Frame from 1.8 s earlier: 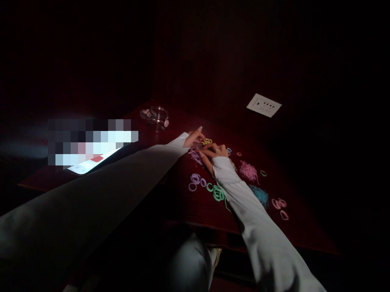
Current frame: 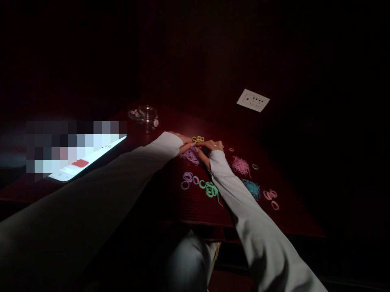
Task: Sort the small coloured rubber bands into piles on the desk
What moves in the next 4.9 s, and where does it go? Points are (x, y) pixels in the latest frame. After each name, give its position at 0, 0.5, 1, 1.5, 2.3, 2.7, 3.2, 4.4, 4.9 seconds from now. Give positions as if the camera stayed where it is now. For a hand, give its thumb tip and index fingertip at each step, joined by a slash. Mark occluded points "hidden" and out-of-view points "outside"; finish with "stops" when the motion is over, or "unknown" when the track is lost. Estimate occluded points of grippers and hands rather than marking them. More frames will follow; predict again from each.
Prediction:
small pink rubber band: (196, 145) (204, 143) hidden hidden hidden hidden hidden hidden hidden
left hand: (193, 143)/(190, 148) (195, 142)/(194, 144) (196, 150)/(201, 145) (195, 143)/(199, 141) (196, 137)/(201, 140) (189, 160)/(202, 147) (191, 160)/(201, 149) (192, 147)/(184, 151) (191, 149)/(186, 152)
right hand: (196, 149)/(193, 146) (206, 141)/(204, 144) (258, 159)/(259, 163) (246, 152)/(247, 155) (204, 146)/(201, 149) (211, 158)/(206, 148) (204, 157)/(201, 150) (193, 154)/(192, 152) (194, 155)/(192, 152)

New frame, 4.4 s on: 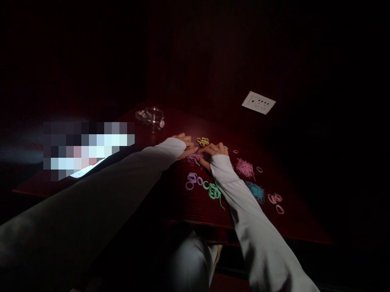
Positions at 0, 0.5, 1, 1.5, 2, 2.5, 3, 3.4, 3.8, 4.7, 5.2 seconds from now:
small pink rubber band: hidden hidden hidden hidden hidden (200, 148) (201, 147) (200, 148) (201, 146) (244, 142) hidden
left hand: (196, 148)/(189, 152) (195, 150)/(190, 153) (197, 145)/(192, 149) (199, 142)/(195, 145) (201, 143)/(197, 145) (202, 143)/(198, 146) (201, 139)/(196, 143) (202, 143)/(197, 146) (202, 141)/(197, 145) (193, 143)/(194, 143) (191, 143)/(194, 141)
right hand: (197, 156)/(196, 153) (198, 156)/(196, 153) (199, 153)/(198, 152) (198, 150)/(198, 152) (196, 151)/(198, 153) (197, 149)/(196, 152) (201, 146)/(198, 151) (200, 147)/(197, 153) (203, 145)/(200, 152) (242, 141)/(241, 148) (248, 162)/(251, 169)

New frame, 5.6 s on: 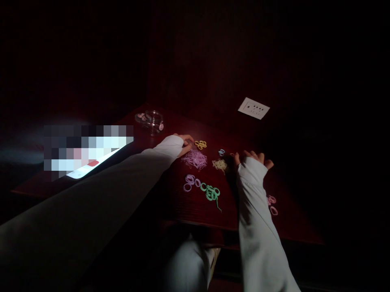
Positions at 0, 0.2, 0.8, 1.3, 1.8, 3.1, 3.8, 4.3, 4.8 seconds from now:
left hand: (189, 146)/(192, 143) (191, 146)/(195, 144) (192, 147)/(196, 146) (199, 152)/(202, 151) (199, 150)/(197, 153) (194, 161)/(198, 154) (194, 155)/(198, 154) (193, 151)/(198, 151) (197, 160)/(200, 153)
right hand: (234, 154)/(236, 158) (210, 155)/(211, 157) (202, 155)/(202, 157) (203, 152)/(201, 153) (204, 152)/(202, 155) (201, 157)/(200, 158) (207, 152)/(204, 155) (210, 152)/(208, 153) (203, 161)/(203, 153)

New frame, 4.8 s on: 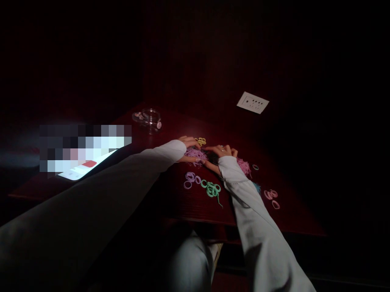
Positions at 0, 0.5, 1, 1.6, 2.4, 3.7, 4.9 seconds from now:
left hand: (196, 158)/(199, 150) (194, 155)/(197, 151) (184, 143)/(178, 144) (190, 147)/(190, 149) (193, 151)/(191, 149) (191, 151)/(191, 151) (190, 149)/(193, 149)
right hand: (203, 158)/(203, 150) (205, 159)/(206, 158) (202, 166)/(204, 151) (202, 159)/(202, 149) (210, 150)/(209, 154) (205, 153)/(204, 158) (205, 155)/(201, 153)

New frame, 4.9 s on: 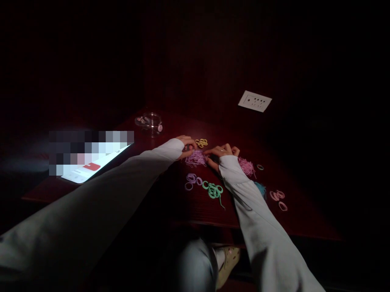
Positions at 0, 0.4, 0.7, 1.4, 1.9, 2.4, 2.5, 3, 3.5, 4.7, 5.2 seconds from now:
small pink rubber band: hidden hidden hidden hidden hidden hidden hidden hidden hidden (203, 150) (253, 151)
left hand: (191, 150)/(195, 150) (198, 156)/(207, 151) (198, 157)/(207, 156) (202, 157)/(196, 156) (198, 153)/(198, 154) (201, 153)/(201, 155) (202, 155)/(200, 156) (198, 148)/(195, 153) (198, 144)/(196, 149) (201, 147)/(198, 149) (199, 169)/(206, 153)
right hand: (206, 156)/(203, 154) (207, 158)/(205, 158) (206, 159)/(204, 160) (205, 153)/(203, 154) (204, 153)/(203, 154) (205, 152)/(203, 152) (205, 151)/(203, 152) (206, 150)/(206, 156) (198, 164)/(203, 148) (203, 150)/(204, 155) (253, 151)/(252, 157)

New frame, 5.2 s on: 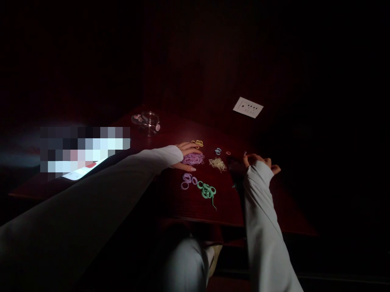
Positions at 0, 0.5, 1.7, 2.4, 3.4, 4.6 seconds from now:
left hand: (194, 169)/(201, 154) (195, 163)/(203, 156) (183, 163)/(189, 152) (192, 166)/(197, 143) (189, 166)/(195, 152) (191, 147)/(183, 148)
right hand: (245, 154)/(244, 160) (237, 158)/(239, 168) (200, 157)/(200, 153) (202, 156)/(198, 150) (200, 156)/(196, 151) (204, 152)/(200, 149)

